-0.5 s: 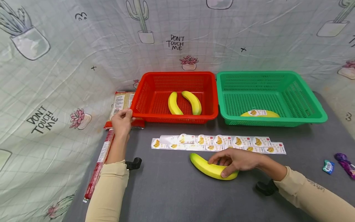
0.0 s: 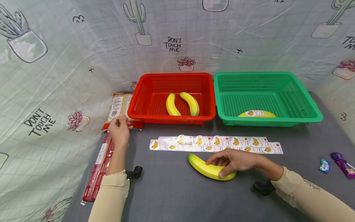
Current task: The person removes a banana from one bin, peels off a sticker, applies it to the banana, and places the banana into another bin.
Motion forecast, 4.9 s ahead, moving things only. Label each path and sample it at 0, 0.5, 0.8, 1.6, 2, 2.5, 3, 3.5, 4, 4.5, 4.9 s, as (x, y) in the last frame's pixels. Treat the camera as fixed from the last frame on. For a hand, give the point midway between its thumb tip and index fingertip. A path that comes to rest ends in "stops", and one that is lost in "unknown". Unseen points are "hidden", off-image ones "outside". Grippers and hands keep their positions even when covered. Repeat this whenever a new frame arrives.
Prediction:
white banana-print sticker: (185, 140) (185, 140) (185, 140) (186, 141) (186, 140) (187, 139) (192, 142) (192, 143) (192, 142) (194, 137) (203, 137)
left hand: (126, 116) (171, 134) (174, 137) (173, 138) (174, 138) (177, 136) (181, 138) (182, 139) (181, 139) (178, 140) (174, 140)
right hand: (212, 170) (211, 169) (211, 169) (212, 170) (212, 170) (207, 142) (189, 137) (188, 140) (188, 139) (193, 134) (202, 133)

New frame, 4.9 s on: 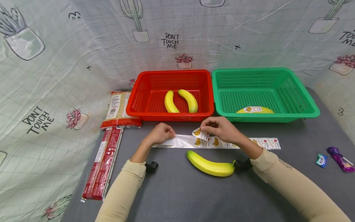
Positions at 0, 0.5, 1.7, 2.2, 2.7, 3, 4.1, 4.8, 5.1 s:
white banana-print sticker: (201, 134) (203, 134) (207, 136) (207, 138) (205, 136) (204, 134) (210, 155) (208, 160) (208, 161)
left hand: (173, 137) (172, 137) (192, 131) (200, 134) (198, 132) (196, 131) (201, 151) (200, 159) (200, 159)
right hand: (200, 130) (203, 130) (206, 131) (205, 132) (210, 129) (217, 132) (217, 163) (216, 169) (215, 168)

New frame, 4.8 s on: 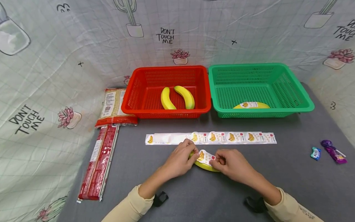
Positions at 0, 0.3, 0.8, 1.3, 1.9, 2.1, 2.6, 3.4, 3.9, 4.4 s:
right hand: (214, 165) (213, 165) (213, 165) (213, 164) (208, 163) (209, 163) (209, 163) (295, 99) (313, 105) (309, 107)

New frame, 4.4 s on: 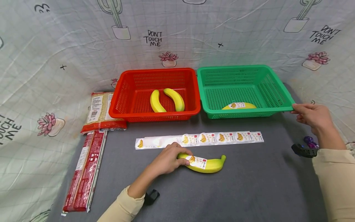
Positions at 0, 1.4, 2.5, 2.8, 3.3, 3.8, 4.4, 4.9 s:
yellow banana: (202, 165) (239, 97) (240, 98) (241, 97) (235, 98) stops
white banana-print sticker: (197, 162) (232, 94) (238, 97) stops
left hand: (190, 161) (222, 96) (230, 97) (231, 98) (232, 84) (131, 80) (108, 111) (109, 111)

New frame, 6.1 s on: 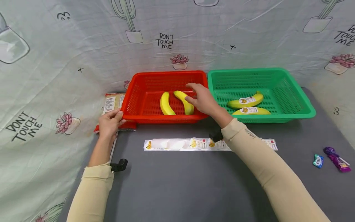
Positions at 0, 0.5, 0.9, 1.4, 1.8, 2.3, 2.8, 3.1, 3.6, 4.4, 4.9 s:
yellow banana: (186, 101) (186, 101) (184, 101) (183, 100) (182, 99) (182, 91) (187, 99) (202, 126) (214, 163) (215, 167) (215, 167)
left hand: (120, 110) (120, 111) (120, 110) (120, 110) (120, 111) (120, 110) (120, 110) (120, 111) (120, 111) (120, 113) (166, 131)
right hand: (185, 92) (179, 95) (182, 100) (181, 98) (181, 96) (182, 88) (189, 96) (202, 123) (210, 157) (210, 164) (209, 165)

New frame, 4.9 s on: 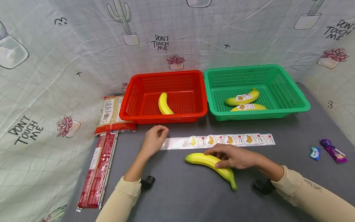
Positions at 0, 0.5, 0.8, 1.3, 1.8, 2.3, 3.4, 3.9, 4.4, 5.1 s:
left hand: (165, 131) (183, 138) (182, 138) (181, 137) (182, 137) (183, 137) (185, 137) (184, 137) (182, 138) (182, 138)
right hand: (209, 161) (208, 161) (208, 161) (208, 161) (208, 146) (197, 132) (192, 138) (193, 137) (196, 132) (200, 132)

